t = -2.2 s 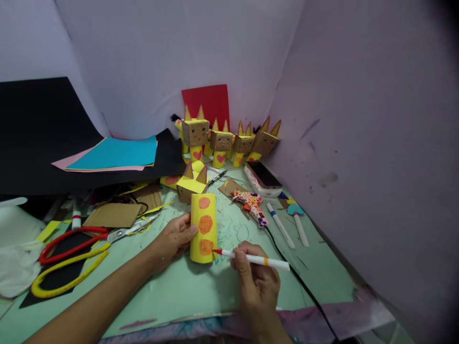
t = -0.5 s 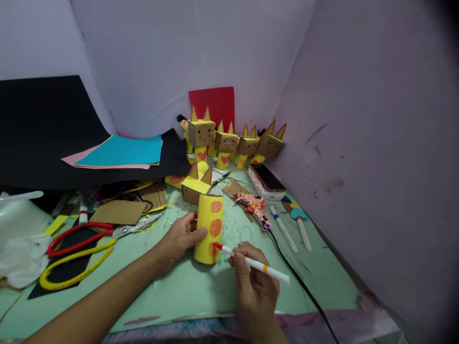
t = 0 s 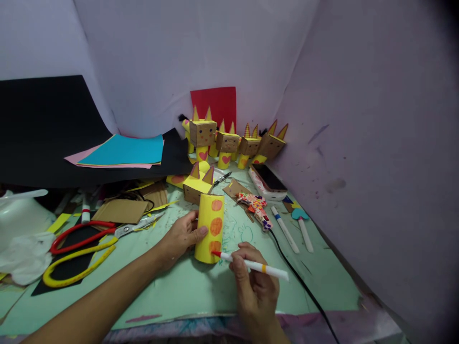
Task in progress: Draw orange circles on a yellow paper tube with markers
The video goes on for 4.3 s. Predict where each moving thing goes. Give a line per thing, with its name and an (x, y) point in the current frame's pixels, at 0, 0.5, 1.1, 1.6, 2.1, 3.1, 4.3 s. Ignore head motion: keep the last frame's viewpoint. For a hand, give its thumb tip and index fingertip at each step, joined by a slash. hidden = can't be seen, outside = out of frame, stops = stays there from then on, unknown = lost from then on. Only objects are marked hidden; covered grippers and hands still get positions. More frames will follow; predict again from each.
white marker with red-orange tip: (250, 264) (254, 263) (253, 261) (255, 261) (257, 260) (245, 249) (255, 254)
left hand: (215, 228)/(213, 217) (213, 226)/(214, 219) (212, 226)/(214, 219) (212, 227)/(214, 217) (213, 228)/(214, 218) (208, 223)/(209, 226) (209, 222)/(211, 224)
right hand: (237, 260)/(230, 263) (242, 257)/(234, 262) (243, 255)/(235, 262) (244, 254)/(237, 260) (245, 255)/(238, 260) (244, 245)/(238, 246) (248, 249)/(243, 252)

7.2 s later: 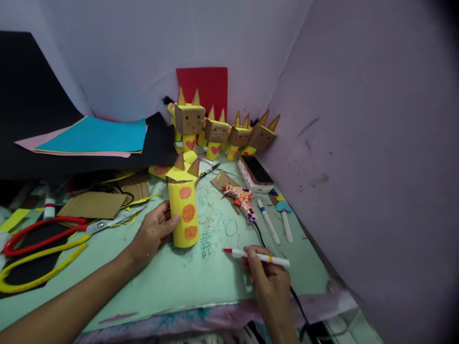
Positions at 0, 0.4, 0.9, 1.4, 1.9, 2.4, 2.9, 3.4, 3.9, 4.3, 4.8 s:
white marker with red-orange tip: (256, 256) (256, 256) (256, 257) (256, 257) (256, 257) (255, 253) (264, 228) (248, 233) (271, 239) (286, 238) (232, 237)
right hand: (249, 248)/(244, 252) (248, 250)/(252, 256) (248, 252)/(253, 257) (248, 253)/(253, 258) (249, 251)/(248, 255) (249, 245)/(247, 255) (262, 222)/(255, 227) (246, 228)/(236, 234) (272, 230)/(271, 239) (262, 221)/(266, 227) (225, 235)/(217, 240)

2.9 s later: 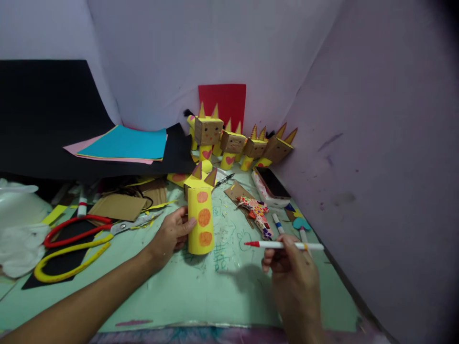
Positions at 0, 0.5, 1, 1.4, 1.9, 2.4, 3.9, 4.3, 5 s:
white marker with red-orange tip: (284, 246) (266, 249) (292, 258) (311, 260) (250, 252) (245, 249) (243, 247) (245, 232) (236, 235)
left hand: (203, 218)/(202, 214) (203, 216)/(202, 215) (204, 216)/(202, 217) (205, 218)/(202, 219) (207, 217)/(204, 221) (205, 217)/(204, 217) (201, 215)/(200, 218) (194, 212)/(196, 212) (194, 212)/(195, 214)
right hand: (281, 239)/(273, 243) (264, 243)/(253, 249) (293, 249)/(291, 259) (284, 238)/(288, 245) (243, 249)/(235, 253) (238, 248)/(230, 248) (240, 241)/(233, 245) (249, 228)/(245, 227) (238, 233)/(234, 232)

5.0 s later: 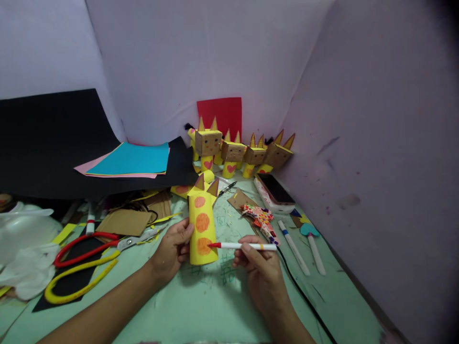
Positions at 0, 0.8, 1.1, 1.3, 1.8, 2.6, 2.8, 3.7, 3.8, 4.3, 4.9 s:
white marker with red-orange tip: (242, 247) (242, 249) (242, 248) (243, 247) (245, 250) (244, 253) (245, 251) (242, 259) (242, 259) (248, 252) (246, 252)
left hand: (199, 224)/(200, 226) (202, 224)/(204, 227) (203, 226)/(204, 227) (205, 226)/(206, 226) (208, 230)/(207, 223) (207, 229)/(206, 222) (206, 230)/(205, 223) (208, 229)/(205, 223) (207, 229)/(205, 223) (200, 223)/(200, 229) (201, 223)/(201, 227)
right hand: (244, 244)/(240, 243) (243, 245)/(238, 247) (243, 244)/(238, 247) (243, 245)/(239, 247) (243, 246)/(239, 251) (241, 247)/(237, 255) (243, 248)/(238, 256) (235, 255)/(231, 264) (235, 255)/(232, 263) (247, 247)/(241, 253) (244, 247)/(239, 253)

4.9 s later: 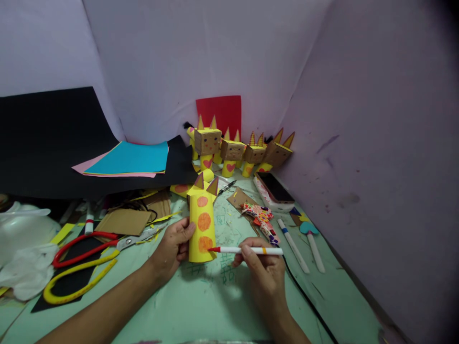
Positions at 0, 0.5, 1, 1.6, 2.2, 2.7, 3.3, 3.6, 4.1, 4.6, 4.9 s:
left hand: (201, 223)/(201, 226) (200, 223)/(201, 226) (201, 222)/(201, 226) (199, 222)/(201, 225) (199, 222)/(200, 225) (201, 224)/(203, 225) (204, 225)/(205, 228) (206, 227)/(207, 226) stops

